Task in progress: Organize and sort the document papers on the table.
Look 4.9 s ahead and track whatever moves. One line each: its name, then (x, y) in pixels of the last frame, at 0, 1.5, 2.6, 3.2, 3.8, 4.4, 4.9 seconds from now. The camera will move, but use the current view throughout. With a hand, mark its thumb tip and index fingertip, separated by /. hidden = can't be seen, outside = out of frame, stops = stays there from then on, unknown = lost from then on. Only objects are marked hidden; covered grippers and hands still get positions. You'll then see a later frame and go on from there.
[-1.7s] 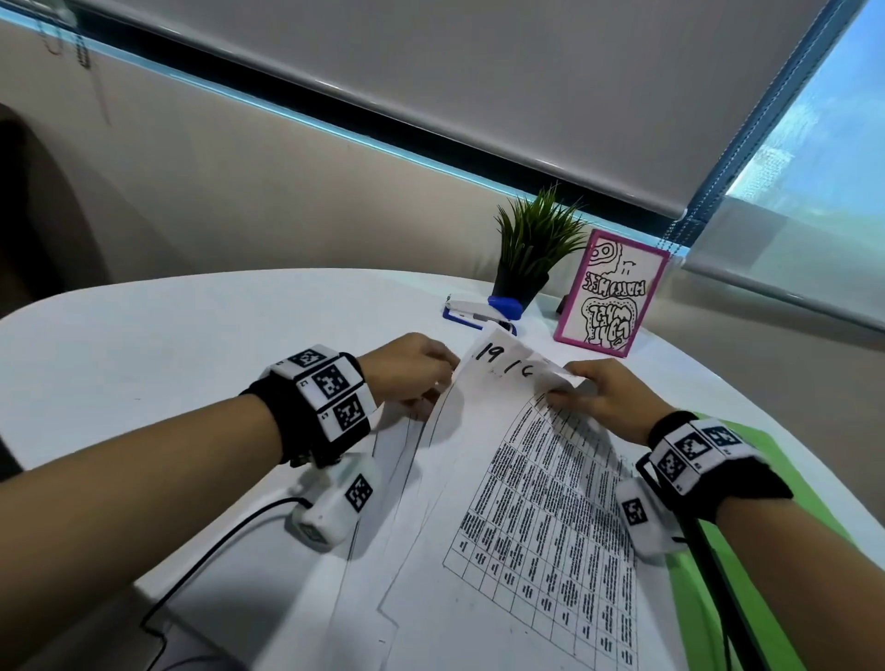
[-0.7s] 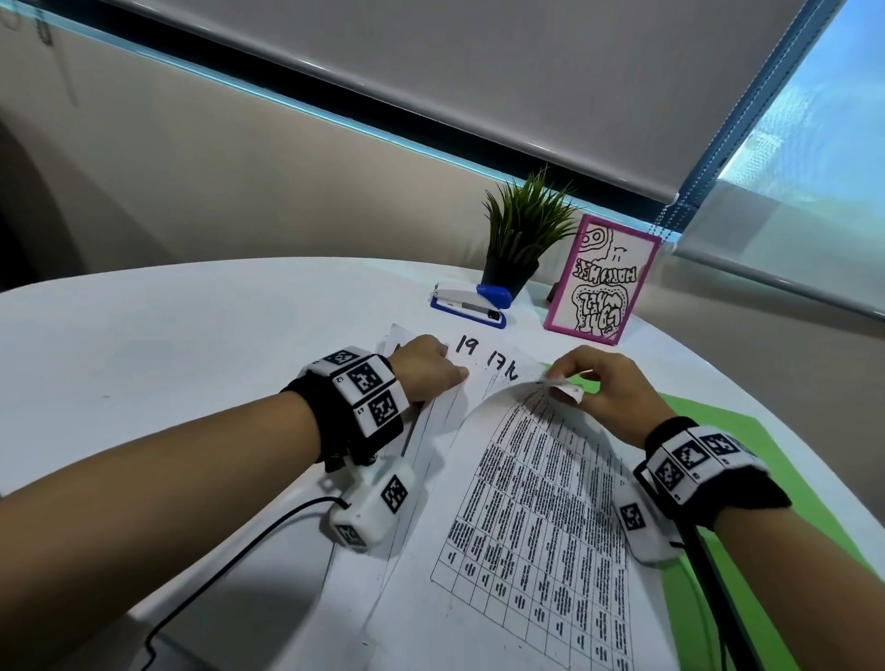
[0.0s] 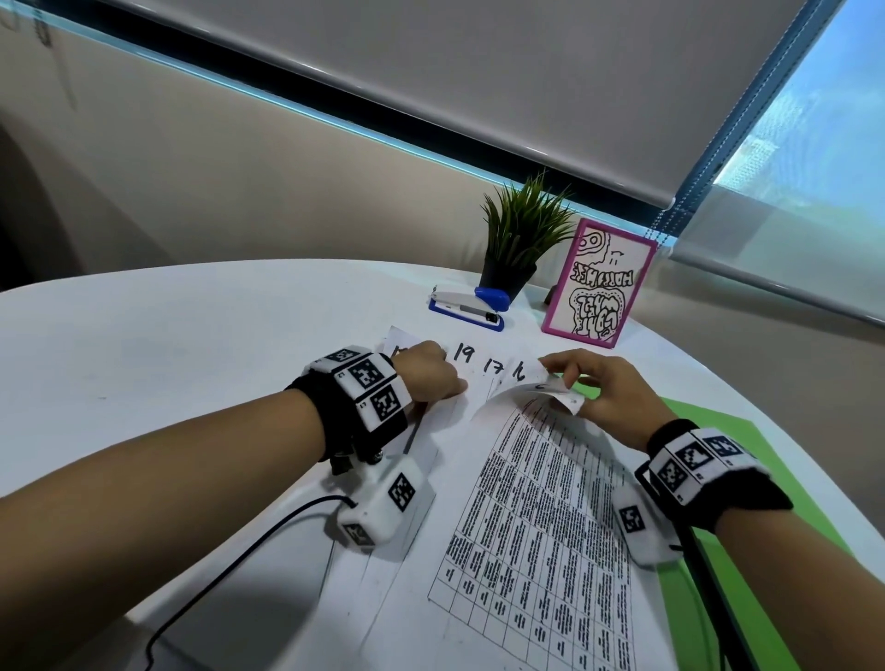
printed sheet numbered 1: (528, 533) (528, 540) (532, 534) (550, 529) (548, 531) (546, 527) (535, 535)
printed sheet numbered 15: hidden (348, 421) (506, 344) (472, 446) (466, 426) stops
printed sheet numbered 14: hidden hidden hidden hidden (386, 436) (385, 432) (357, 426)
left hand: (461, 381)/(445, 381) (373, 322)/(370, 334) (484, 340)/(466, 345) (466, 415)/(461, 412) (420, 327)/(392, 339) (405, 392)/(393, 394) (383, 377)/(363, 380)
right hand: (551, 408)/(569, 398) (548, 426)/(554, 422) (589, 403)/(584, 394) (584, 403)/(585, 398) (572, 405)/(572, 403) (569, 402)/(575, 403) (568, 413)/(556, 416)

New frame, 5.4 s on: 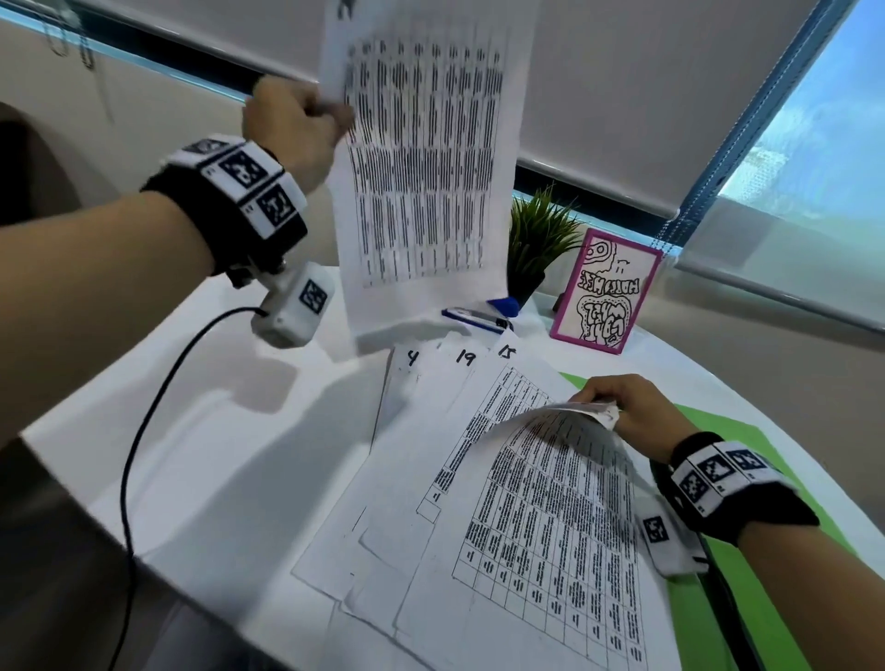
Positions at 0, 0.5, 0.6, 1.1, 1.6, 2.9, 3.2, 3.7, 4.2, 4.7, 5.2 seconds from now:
printed sheet numbered 1: (548, 533) (545, 538) (548, 528) (588, 543) (548, 506) (541, 512) (541, 512) (580, 537) (571, 539) stops
printed sheet numbered 14: (422, 159) (496, 338) (495, 375) (494, 399) (466, 475) hidden hidden (473, 480) stops
left hand: (352, 104)/(344, 120) (457, 281)/(446, 288) (470, 325)/(461, 333) (467, 320)/(467, 328) (484, 430)/(466, 434) (481, 384)/(467, 374) (495, 400)/(489, 400) (432, 347)/(436, 338) (425, 314)/(424, 327) (442, 324)/(419, 334) (432, 309)/(412, 337)
right hand: (588, 413)/(576, 418) (597, 410)/(587, 402) (599, 407)/(590, 388) (644, 387)/(645, 381) (573, 382)/(572, 367) (582, 394)/(581, 389) (594, 396)/(603, 394) (582, 410)/(586, 407) (570, 411)/(573, 409) (565, 415)/(574, 417) (563, 420)/(574, 421)

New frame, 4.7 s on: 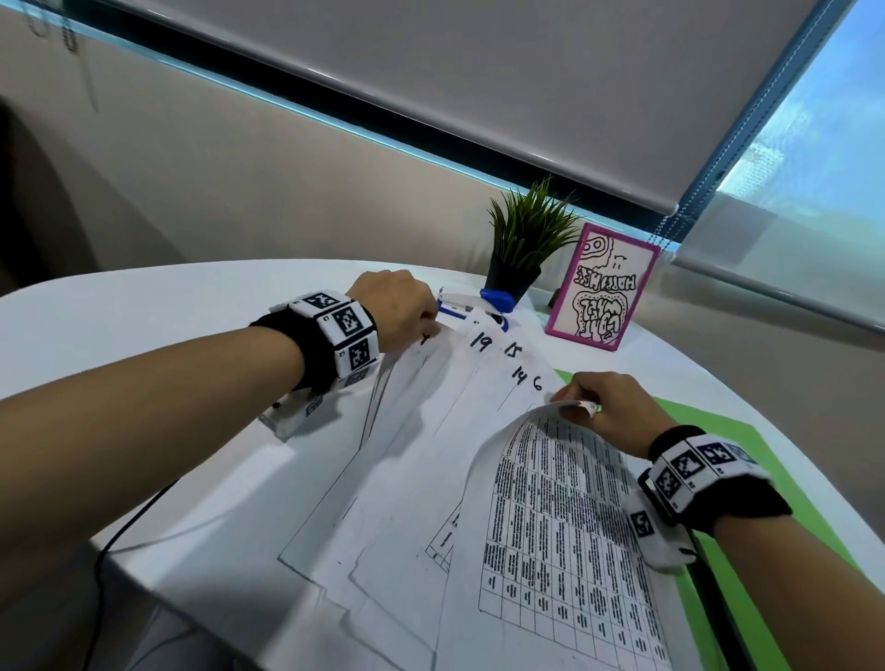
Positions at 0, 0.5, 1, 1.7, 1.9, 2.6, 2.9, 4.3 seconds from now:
printed sheet numbered 1: (564, 540) (561, 540) (561, 538) (570, 537) (571, 539) (561, 537) (559, 527) (596, 560)
printed sheet numbered 4: (394, 422) (390, 425) (381, 324) (503, 270) (502, 333) (482, 482) (503, 438) (516, 502)
left hand: (435, 319)/(411, 330) (425, 304)/(403, 333) (353, 206)/(346, 229) (434, 157)/(441, 177) (459, 224)/(456, 246) (518, 402)/(515, 410) (535, 373)/(525, 380) (498, 419)/(480, 396)
right hand: (559, 413)/(568, 415) (557, 418)/(568, 419) (557, 417)/(572, 417) (599, 398)/(606, 402) (621, 400)/(625, 401) (585, 410)/(595, 401) (628, 410)/(642, 410) (629, 432)/(648, 430)

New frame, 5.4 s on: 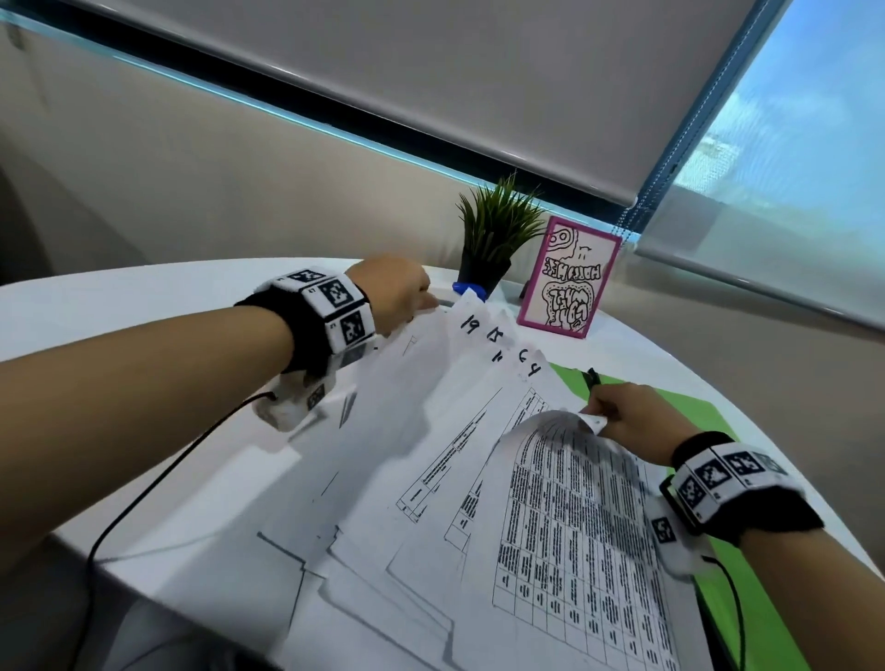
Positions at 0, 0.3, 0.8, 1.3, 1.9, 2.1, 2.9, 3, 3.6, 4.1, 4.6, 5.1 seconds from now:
printed sheet numbered 1: (578, 542) (572, 539) (571, 541) (574, 537) (569, 526) (565, 518) (561, 521) (562, 524) (565, 540) (566, 540) (570, 560) (568, 533)
printed sheet numbered 3: (373, 408) (374, 423) (357, 347) (482, 164) (498, 395) (475, 457) (474, 465) stops
printed sheet numbered 2: hidden hidden hidden (357, 420) (357, 420) (357, 420) (361, 424) (370, 417) (364, 360) (408, 184) (520, 317) (485, 477)
left hand: (438, 297)/(407, 309) (386, 368)/(371, 377) (340, 317)/(316, 315) (409, 137)/(419, 132) (494, 388)/(473, 388) (503, 435)/(490, 434) (378, 330)/(379, 332) (389, 303)/(380, 306) (344, 306)/(333, 318) (347, 145)/(326, 149) (480, 274)/(460, 284) (516, 425)/(492, 437)
right hand: (593, 427)/(594, 424) (576, 425)/(611, 423) (576, 425)/(613, 425) (580, 421)/(612, 424) (606, 398)/(621, 402) (593, 391)/(607, 393) (580, 402)/(595, 403) (575, 405)/(589, 409) (564, 427)/(589, 431) (567, 426)/(591, 430) (615, 420)/(618, 422) (595, 395)/(614, 400)

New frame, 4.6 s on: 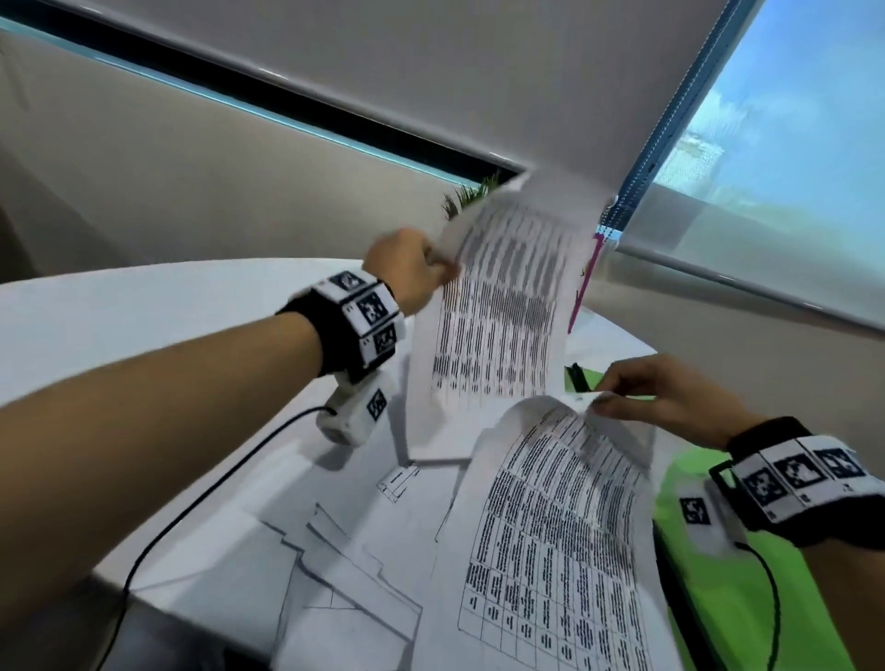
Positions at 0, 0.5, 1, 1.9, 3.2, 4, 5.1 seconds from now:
printed sheet numbered 1: (553, 546) (552, 522) (535, 521) (526, 522) (543, 506) (536, 523) (549, 501)
printed sheet numbered 2: (501, 311) (470, 468) (472, 446) hidden hidden hidden hidden
printed sheet numbered 7: (364, 350) (364, 350) (364, 350) hidden hidden (343, 438) (354, 487)
printed sheet numbered 6: (492, 355) (492, 355) (492, 355) (492, 355) (492, 355) (492, 355) (468, 361)
left hand: (462, 270)/(443, 280) (500, 417)/(477, 430) (475, 420)/(461, 419) (397, 365)/(393, 360) (417, 401)/(397, 390) (357, 401)/(328, 417) (405, 402)/(404, 392)
right hand: (595, 410)/(598, 411) (577, 387)/(595, 392) (566, 410)/(561, 391) (550, 415)/(558, 393) (533, 414)/(542, 398) (522, 425)/(535, 406) (527, 392)/(550, 382)

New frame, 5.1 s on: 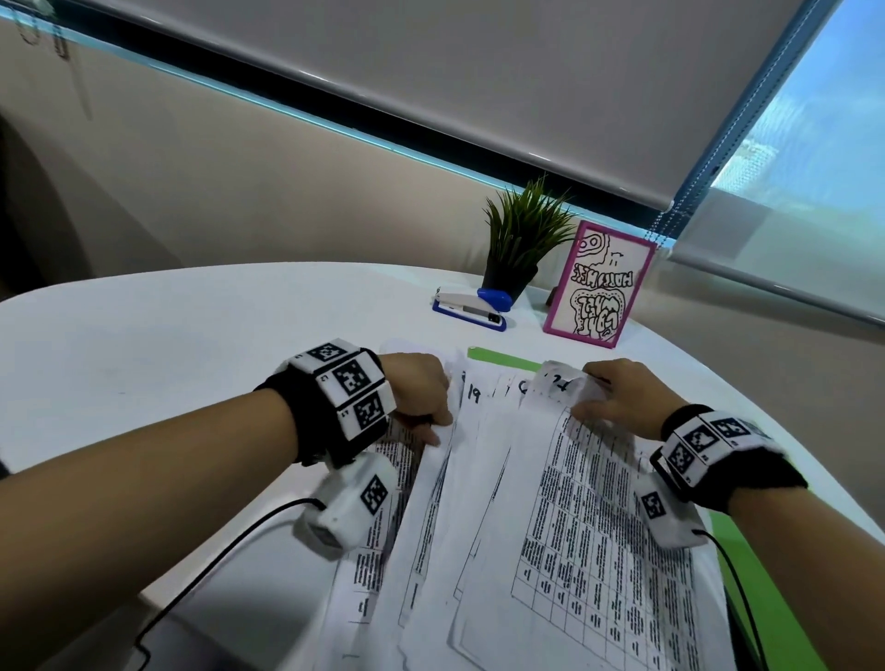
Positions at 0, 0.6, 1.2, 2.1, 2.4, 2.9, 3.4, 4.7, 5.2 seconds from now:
printed sheet numbered 7: (387, 505) (375, 525) (391, 465) (401, 450) (397, 433) (404, 330) (537, 222) (476, 489) (476, 489)
printed sheet numbered 6: (524, 389) (543, 382) (563, 374) (575, 390) (579, 395) hidden hidden hidden hidden
left hand: (442, 418)/(443, 408) (522, 418)/(528, 412) (409, 349)/(412, 337) (466, 325)/(425, 347) (418, 365)/(399, 389) (363, 314)/(338, 322) (480, 242)/(463, 258) (407, 352)/(408, 338) (437, 329)/(403, 329)
right hand: (571, 411)/(598, 402) (592, 410)/(611, 402) (590, 413)/(598, 398) (604, 416)/(620, 409) (594, 424)/(596, 417) (601, 411)/(591, 410) (629, 414)/(602, 418) (610, 409)/(611, 402) (609, 407)/(610, 403)

